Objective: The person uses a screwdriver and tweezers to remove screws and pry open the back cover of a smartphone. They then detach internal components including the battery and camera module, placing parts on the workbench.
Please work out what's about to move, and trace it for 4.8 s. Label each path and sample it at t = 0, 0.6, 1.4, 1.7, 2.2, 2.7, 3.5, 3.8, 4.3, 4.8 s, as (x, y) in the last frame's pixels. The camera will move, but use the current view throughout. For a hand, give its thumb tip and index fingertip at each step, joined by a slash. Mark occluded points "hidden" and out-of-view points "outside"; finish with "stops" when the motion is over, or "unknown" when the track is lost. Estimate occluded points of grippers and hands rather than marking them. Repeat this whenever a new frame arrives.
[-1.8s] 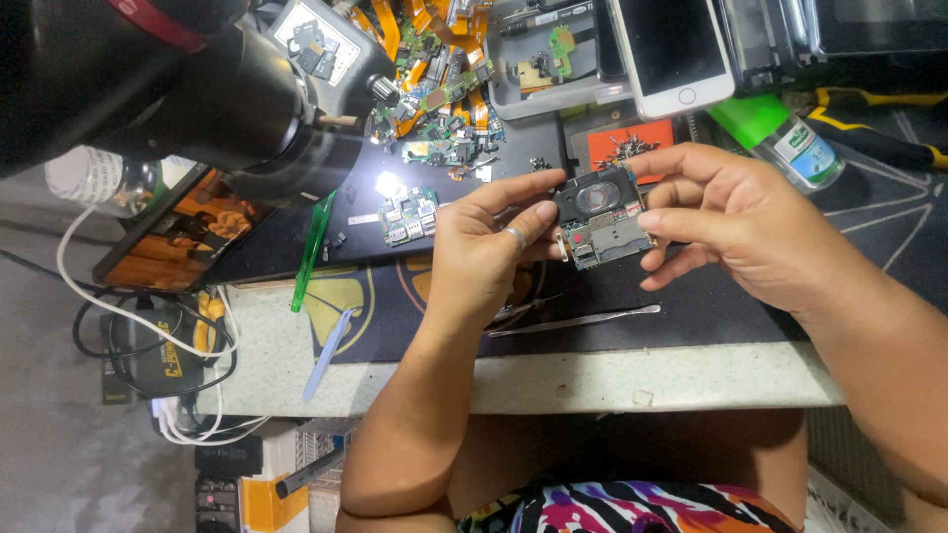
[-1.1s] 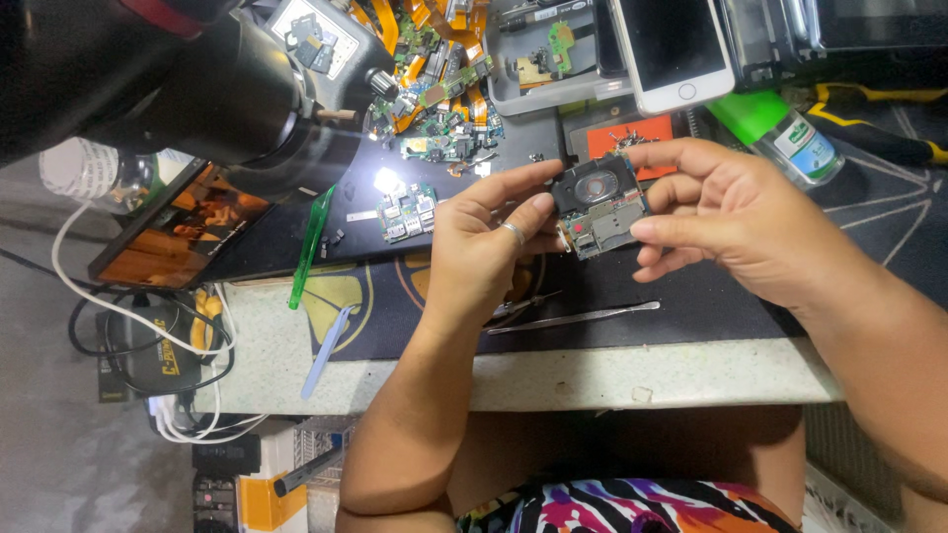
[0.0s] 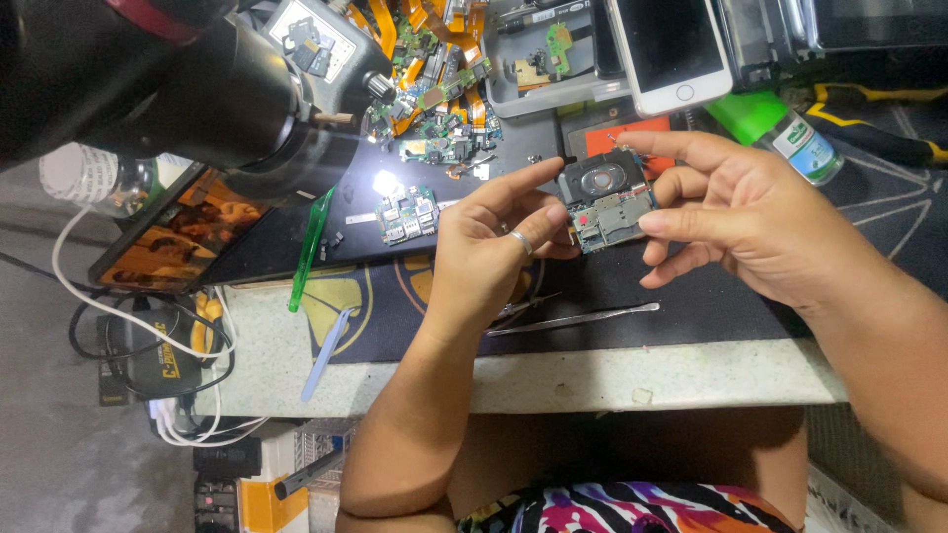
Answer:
phone circuit board with black speaker housing: (609, 200) (605, 201) (607, 198) (598, 214) (605, 230) (652, 204) (655, 212) (658, 201) (639, 220) (638, 227)
silver screwdriver with red cap: (511, 309) (511, 309) (511, 309) (511, 309) (511, 309) (511, 309) (511, 309) (511, 309) (511, 309) (465, 325)
small black plastic strip: hidden hidden hidden hidden hidden (612, 226) (615, 234) (577, 263) (561, 262) (561, 262)
left hand: (556, 210)/(558, 164) (565, 211)/(558, 160) (581, 215)/(556, 171) (600, 211)/(564, 154) (598, 231)/(571, 183) (601, 240)/(602, 207) (606, 245)/(605, 222) (545, 259)/(565, 249) (456, 311)/(446, 299) (430, 349)/(425, 331)
right hand: (653, 217)/(622, 143) (638, 231)/(627, 175) (644, 222)/(638, 159) (636, 243)/(622, 181) (631, 247)/(611, 193) (676, 183)/(647, 160) (675, 191)/(647, 166) (681, 187)/(653, 163) (657, 203)/(632, 180) (654, 207)/(631, 187)

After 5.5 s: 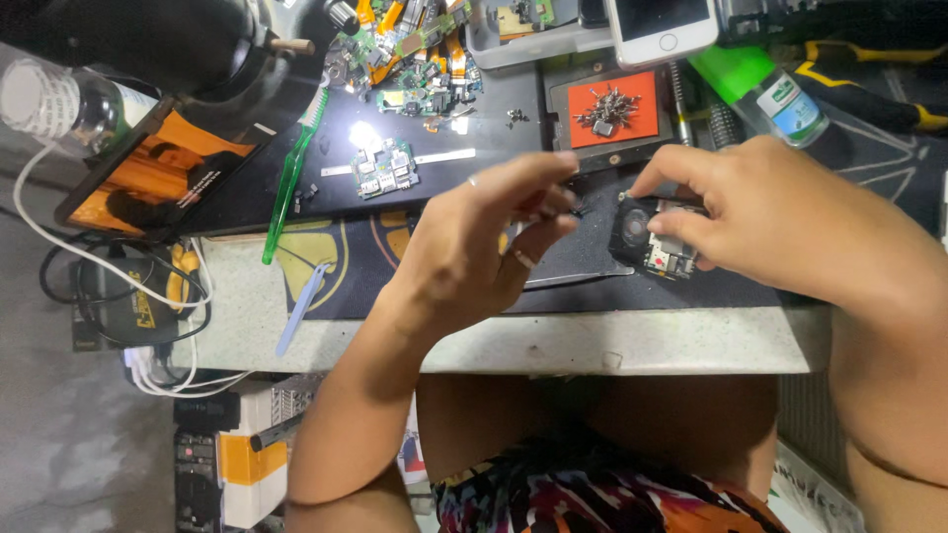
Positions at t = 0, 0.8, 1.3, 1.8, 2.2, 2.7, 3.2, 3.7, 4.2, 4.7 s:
phone circuit board with black speaker housing: (655, 238) (648, 266) (636, 262) stops
silver screwdriver with red cap: (530, 216) (576, 223) (600, 225) (612, 225) (614, 225) (616, 225) (610, 229) (600, 223) (605, 224) (533, 256)
left hand: (564, 224)/(552, 171) (580, 238)/(542, 219) (597, 242)/(581, 213) (606, 239)/(596, 205) (607, 236)/(599, 204) (603, 233)/(601, 205) (592, 234)/(600, 201) (607, 233)/(614, 182) (613, 236)/(612, 183) (525, 268)/(512, 257)
right hand: (656, 224)/(649, 193) (637, 261)/(651, 220) (641, 307)/(655, 229) (640, 305)/(658, 234) (643, 303)/(661, 236) (645, 304)/(662, 239) (644, 302)/(655, 232) (648, 300)/(660, 236) (648, 303)/(661, 235) (641, 294)/(665, 230)

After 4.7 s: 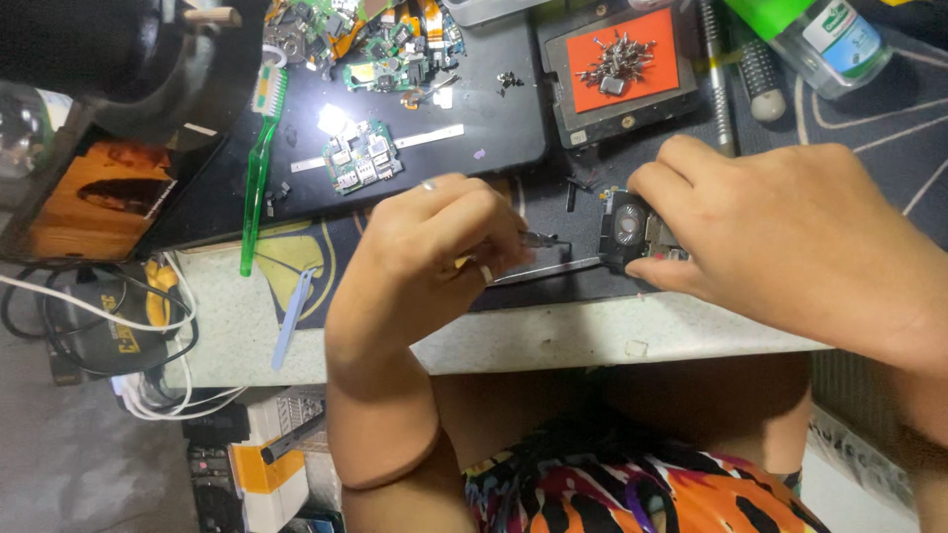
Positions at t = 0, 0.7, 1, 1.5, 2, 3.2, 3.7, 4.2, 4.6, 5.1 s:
phone circuit board with black speaker housing: (640, 232) (630, 236) (626, 238) (631, 237) (609, 246) stops
silver screwdriver with red cap: (521, 241) (469, 272) stops
thin metal pry tool: (541, 272) (541, 272) (559, 274) (499, 283) (556, 361) (545, 347) (597, 307) (531, 326) (604, 305) (579, 325)
left hand: (514, 255)/(496, 246) (497, 297)/(499, 281) (528, 302)/(543, 261) (451, 310)/(478, 279) (566, 340)/(549, 335) (572, 336)/(556, 337) (604, 372)/(579, 384) (560, 312)/(545, 320) (613, 365)/(588, 385) (580, 342)/(567, 356)
right hand: (647, 271)/(672, 197) (649, 228)/(654, 185) (647, 277)/(623, 190) (659, 232)/(631, 179) (626, 278)/(616, 196) (633, 272)/(622, 208) stops

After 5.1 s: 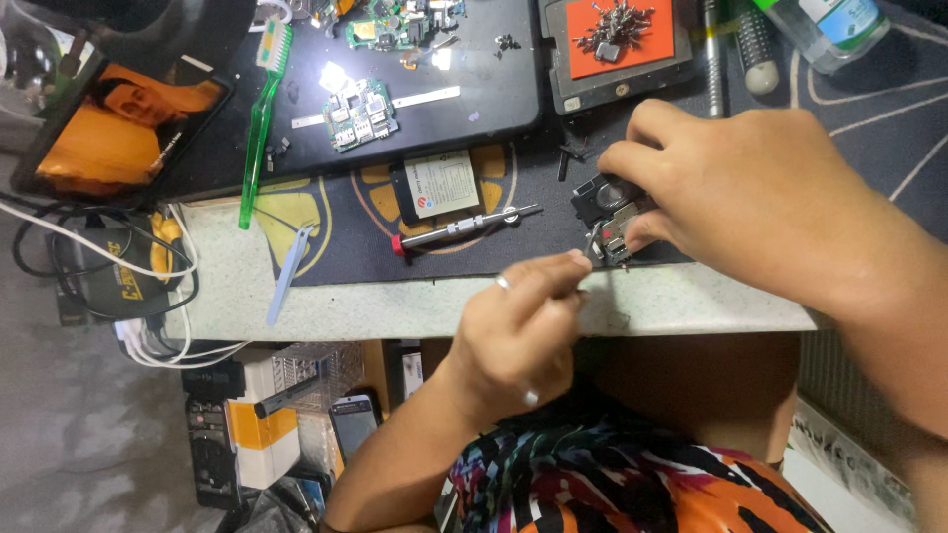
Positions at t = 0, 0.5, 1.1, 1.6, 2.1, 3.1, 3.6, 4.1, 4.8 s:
phone circuit board with black speaker housing: (615, 218) (620, 211) (605, 215) (601, 220) (607, 220) (591, 220) (592, 225) stops
thin metal pry tool: (575, 281) (600, 269) (590, 311) (596, 311) (589, 297) (559, 318) (564, 313) (577, 308) (568, 314)
left hand: (575, 303)/(561, 315) (606, 318)/(586, 345) (575, 336)/(558, 385) (591, 334)/(555, 387) (589, 329)/(557, 363) (564, 316)/(566, 313) (567, 311)/(576, 297) (585, 311)/(590, 293) (583, 295)/(584, 297)
right hand: (638, 240)/(625, 169) (637, 238)/(626, 160) (639, 230)/(614, 197) (654, 203)/(648, 203) (640, 207)/(624, 179) (631, 178)/(604, 164) (637, 214)/(597, 182) (630, 221)/(586, 182) (630, 228)/(588, 187)

